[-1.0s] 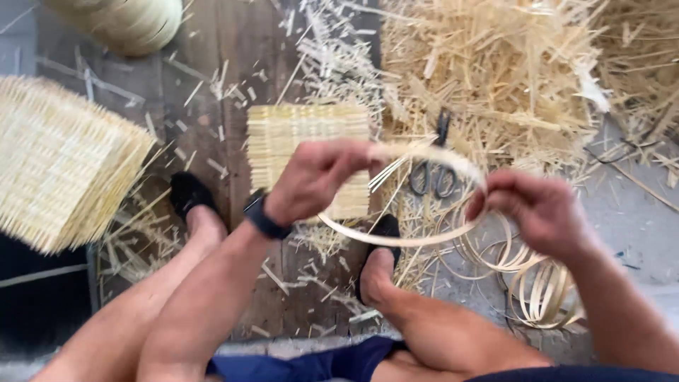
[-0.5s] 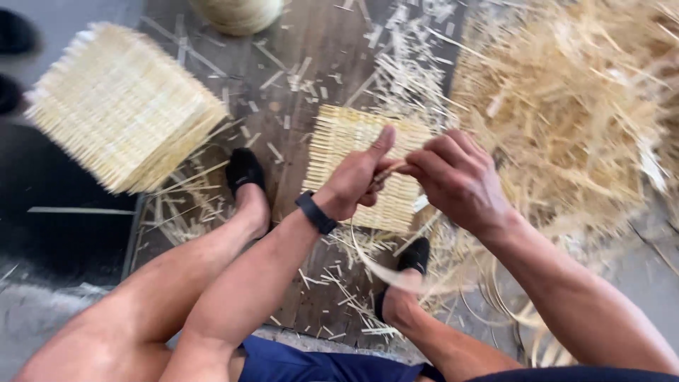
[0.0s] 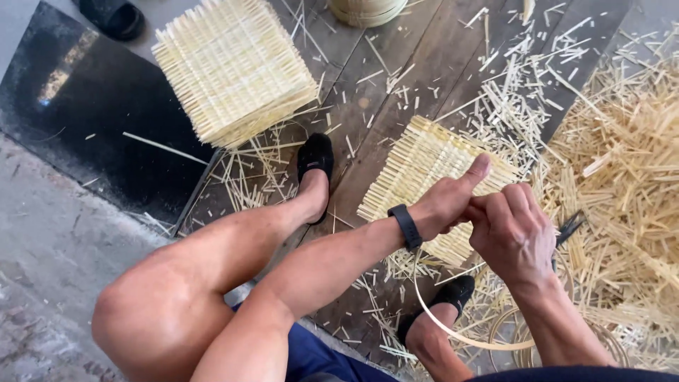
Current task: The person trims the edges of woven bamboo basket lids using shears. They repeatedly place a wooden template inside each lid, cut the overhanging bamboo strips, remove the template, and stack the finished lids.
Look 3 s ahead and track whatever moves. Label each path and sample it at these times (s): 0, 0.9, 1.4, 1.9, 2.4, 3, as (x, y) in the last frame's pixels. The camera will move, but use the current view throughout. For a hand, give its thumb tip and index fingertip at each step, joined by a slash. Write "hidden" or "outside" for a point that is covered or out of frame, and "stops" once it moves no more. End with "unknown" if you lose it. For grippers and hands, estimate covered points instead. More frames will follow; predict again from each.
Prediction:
thin round bamboo hoop template: (488, 281) (473, 208) (441, 195) (438, 195) (437, 200) (444, 202)
left hand: (483, 163)/(470, 211) (440, 130)/(430, 148) (400, 172)/(399, 162) (400, 171)/(398, 163) (400, 176)/(397, 171) (463, 165)/(467, 160)
right hand: (475, 206)/(482, 207) (564, 190)/(546, 207) (482, 215)/(491, 205) (483, 211)/(490, 208) (481, 219)/(486, 218) (406, 232)/(434, 199)

